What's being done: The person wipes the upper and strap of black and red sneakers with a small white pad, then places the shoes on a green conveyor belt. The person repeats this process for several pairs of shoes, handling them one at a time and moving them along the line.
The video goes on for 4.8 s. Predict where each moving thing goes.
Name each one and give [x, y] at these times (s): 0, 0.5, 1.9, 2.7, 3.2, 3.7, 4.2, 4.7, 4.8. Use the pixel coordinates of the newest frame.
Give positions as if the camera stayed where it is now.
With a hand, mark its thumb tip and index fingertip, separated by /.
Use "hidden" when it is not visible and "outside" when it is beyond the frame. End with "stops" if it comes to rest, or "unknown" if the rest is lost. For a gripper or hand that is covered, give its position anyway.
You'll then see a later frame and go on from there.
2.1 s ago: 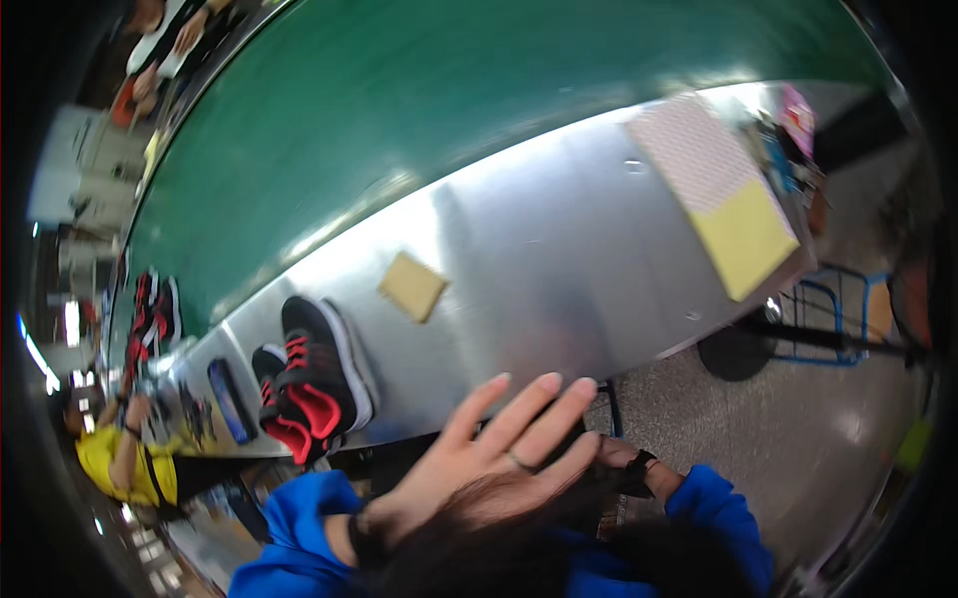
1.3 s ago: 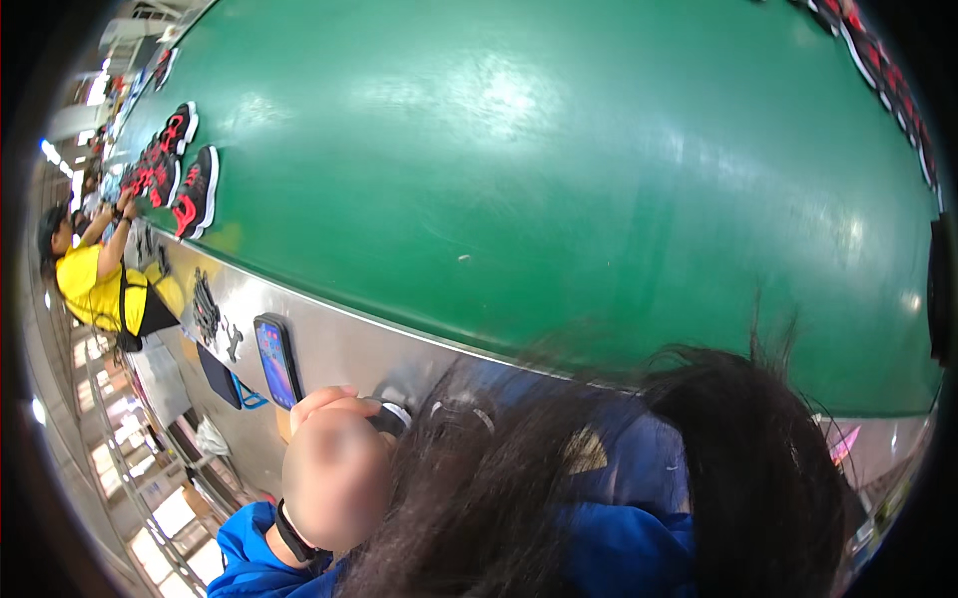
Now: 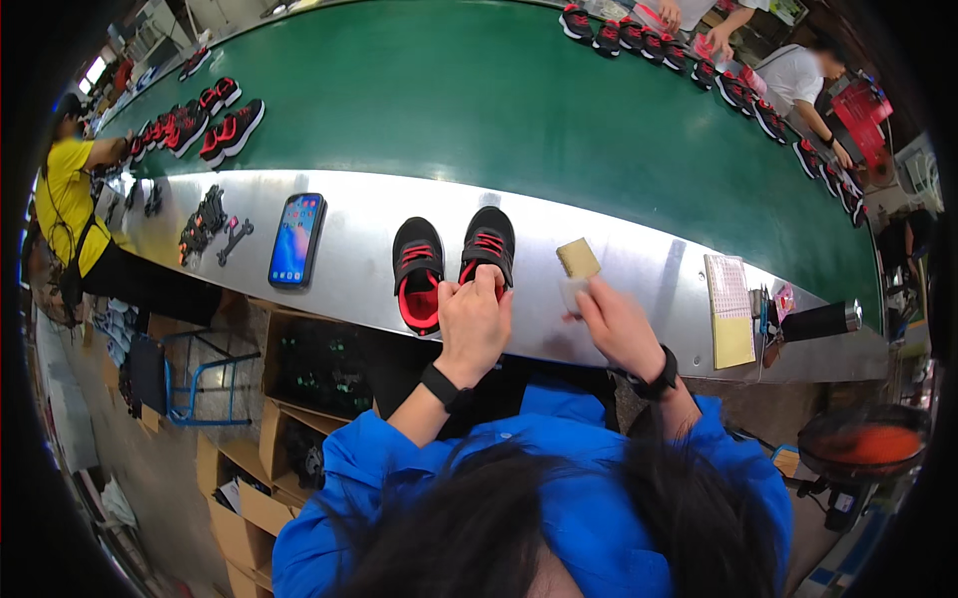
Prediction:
black and red sneaker: [486, 257] [491, 302] [471, 298] [477, 300] [478, 299] stops
small white pad: [575, 295] [530, 281] [509, 301] [510, 304] [511, 300] [513, 291] [519, 299] [517, 309] [522, 296]
left hand: [510, 299]/[497, 284] [507, 347]/[493, 323] [472, 292]/[541, 333] [470, 298]/[501, 364] [473, 299]/[495, 366] stops
right hand: [582, 302]/[586, 304] [532, 280]/[524, 259] [504, 290]/[508, 286] [509, 286]/[521, 282] [508, 289]/[520, 286] [509, 282]/[520, 278] [515, 284]/[527, 284] stops

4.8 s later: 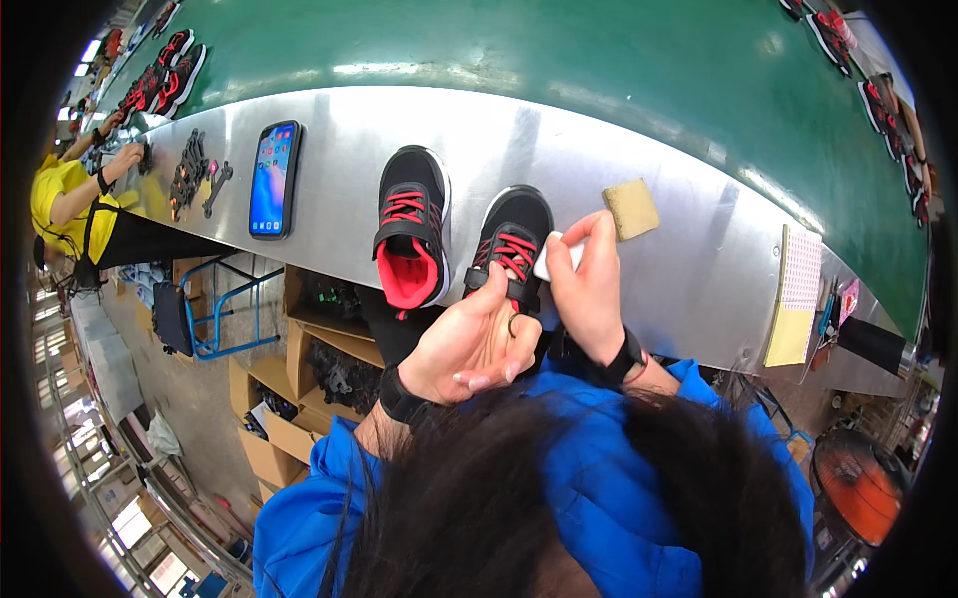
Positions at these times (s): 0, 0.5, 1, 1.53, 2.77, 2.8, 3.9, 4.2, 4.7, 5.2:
black and red sneaker: [510, 248] [509, 246] [511, 250] [509, 245] [511, 246] [510, 245] [494, 234] stops
small white pad: [555, 259] [548, 258] [540, 271] [538, 278] hidden hidden hidden hidden hidden hidden
left hand: [488, 258]/[499, 367] [487, 257]/[503, 367] [488, 259]/[502, 370] [487, 255]/[502, 363] [492, 254]/[504, 357] [492, 251]/[506, 356] [492, 244]/[502, 346] [492, 244]/[504, 348] [489, 239]/[488, 332] [492, 238]/[491, 334]
right hand: [552, 242]/[569, 239] [545, 242]/[562, 238] [547, 238]/[562, 232] [541, 247]/[557, 244] [535, 261]/[536, 254] [535, 258]/[536, 252] [517, 220]/[523, 214] [523, 241]/[527, 236] [527, 230]/[538, 223] [521, 222]/[528, 212]

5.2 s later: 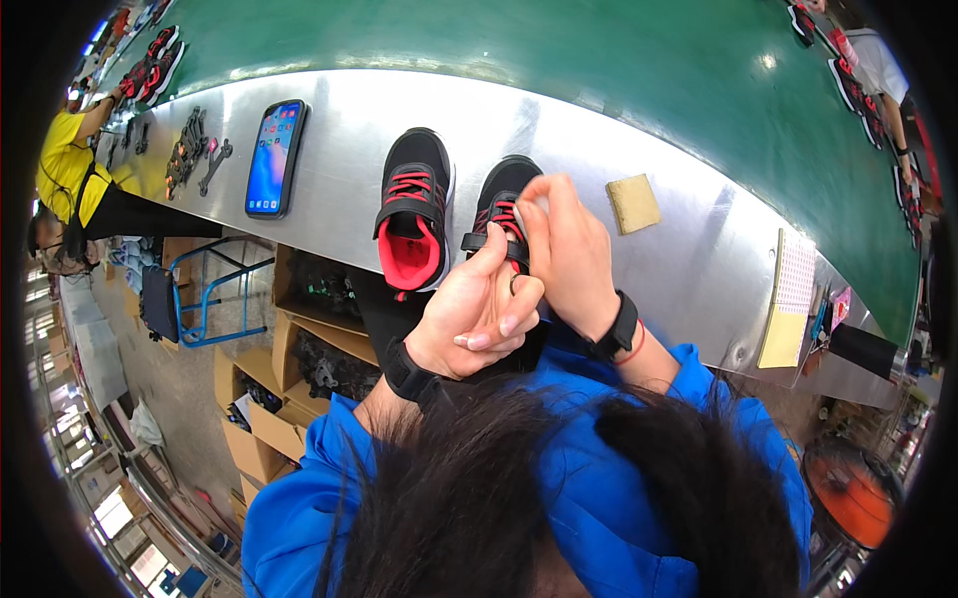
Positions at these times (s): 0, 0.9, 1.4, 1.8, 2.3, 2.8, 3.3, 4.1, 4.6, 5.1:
black and red sneaker: [503, 214] [486, 203] [499, 205] [496, 205] [500, 205] [496, 204] [507, 206] stops
left hand: [495, 221]/[493, 315] [485, 214]/[489, 309] [481, 215]/[484, 307] [477, 214]/[485, 309] [472, 214]/[484, 308] [476, 212]/[479, 308] [474, 212]/[470, 306] [479, 211]/[503, 321] [479, 214]/[498, 322] [490, 214]/[506, 320]
right hand: [525, 205]/[533, 196] [504, 193]/[514, 186] [525, 210]/[532, 199] [522, 206]/[529, 197] [517, 211]/[524, 199] [516, 211]/[523, 198] [565, 221]/[567, 212] [535, 241]/[540, 239] [548, 230]/[549, 221] [540, 230]/[546, 228]

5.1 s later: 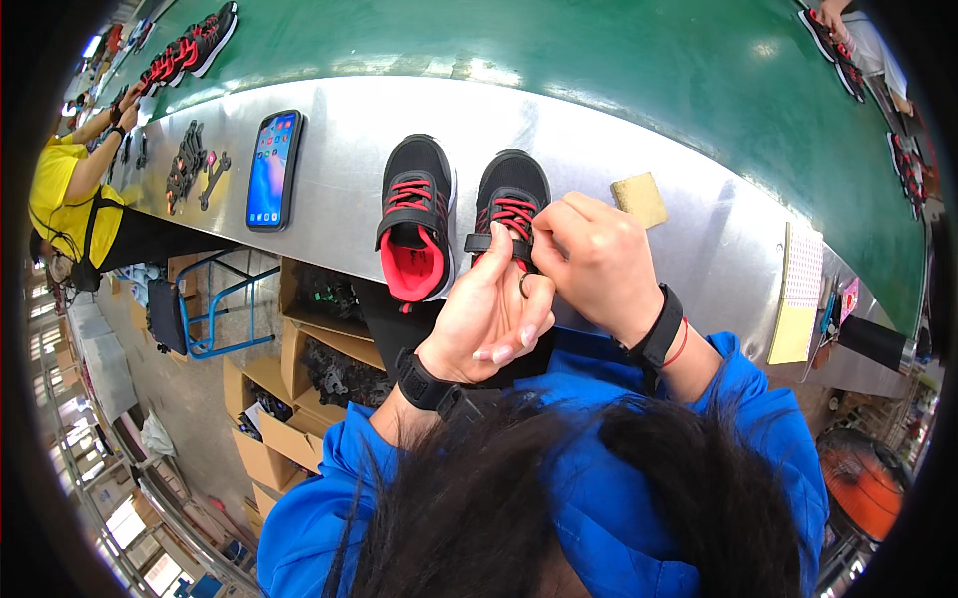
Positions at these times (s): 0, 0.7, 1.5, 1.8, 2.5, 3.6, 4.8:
black and red sneaker: [512, 212] [507, 216] [492, 226] [490, 218] [498, 205] stops
small white pad: hidden hidden [589, 214] [563, 197] [544, 215] [547, 208] [556, 187]
left hand: [492, 220]/[512, 327] [467, 229]/[506, 303] [443, 228]/[442, 339] [463, 225]/[474, 321] [472, 209]/[496, 300] [485, 206]/[499, 303] [490, 204]/[505, 300]
right hand: [544, 233]/[549, 231] [531, 241]/[545, 226] [580, 167]/[586, 176] [554, 176]/[557, 165] [533, 185]/[548, 184] [542, 170]/[558, 171] [550, 158]/[566, 160]

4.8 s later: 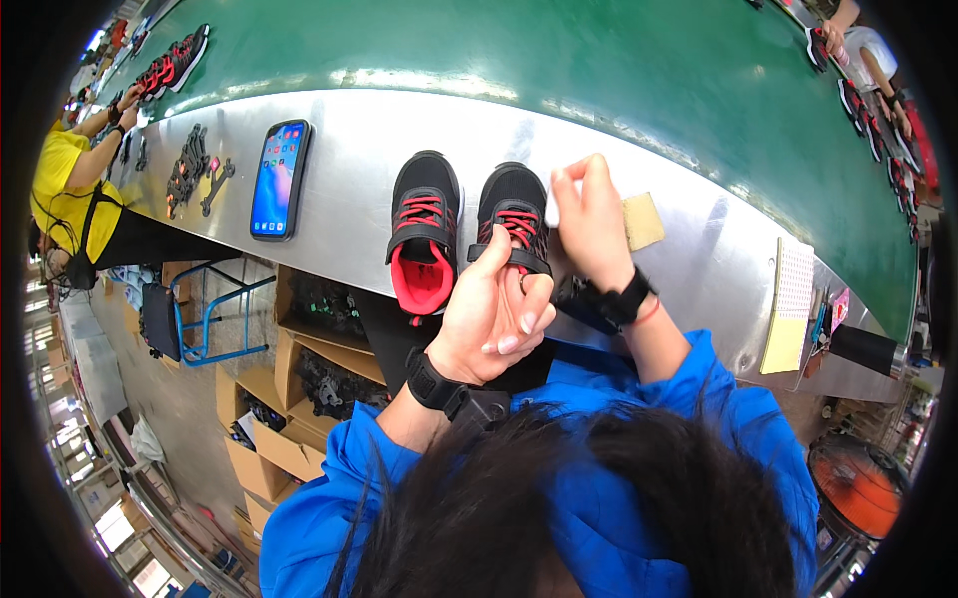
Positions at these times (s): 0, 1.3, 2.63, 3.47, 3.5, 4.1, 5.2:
black and red sneaker: [512, 221] [507, 220] [509, 220] [509, 219] [509, 220] [510, 220] [512, 255]
small white pad: [560, 206] [546, 213] [542, 222] [544, 212] [542, 213] [540, 223] [563, 246]
left hand: [498, 222]/[513, 316] [489, 222]/[511, 320] [488, 222]/[495, 320] [494, 217]/[505, 309] [494, 219]/[504, 312] [489, 220]/[495, 312] [463, 254]/[461, 350]
right hand: [555, 179]/[569, 180] [549, 188]/[561, 187] [540, 194]/[552, 195] [543, 184]/[554, 189] [539, 190]/[551, 194] [536, 197]/[550, 196] [528, 226]/[535, 235]

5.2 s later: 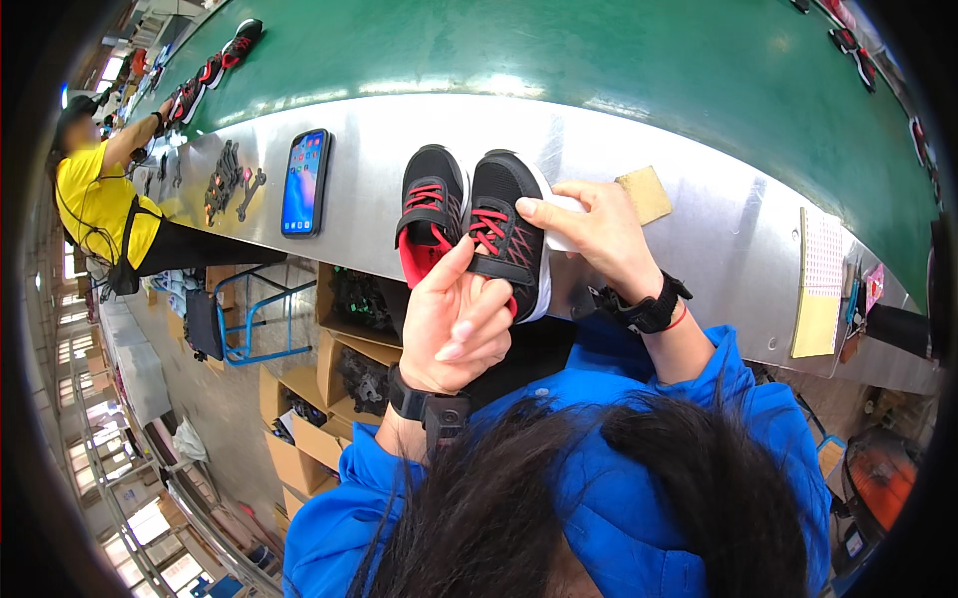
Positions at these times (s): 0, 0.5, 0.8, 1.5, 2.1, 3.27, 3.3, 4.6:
black and red sneaker: [507, 232] [509, 236] [511, 239] [505, 225] [521, 219] [535, 216] [534, 217] [546, 211]
small white pad: [563, 223] [571, 226] [563, 229] [560, 209] [575, 225] [578, 246] [578, 245] [591, 225]
left hand: [461, 233]/[454, 320] [456, 273]/[477, 252] [455, 245]/[481, 239] [484, 221]/[504, 215] [508, 235]/[525, 234] [528, 240]/[539, 232] [528, 241]/[540, 232] [554, 229]/[561, 228]
right hand: [522, 203]/[537, 215] [530, 209]/[558, 219] [521, 214]/[554, 216] [544, 182]/[554, 175] [564, 198]/[571, 183] [570, 214]/[578, 201] [569, 209]/[578, 195] [585, 197]/[594, 186]

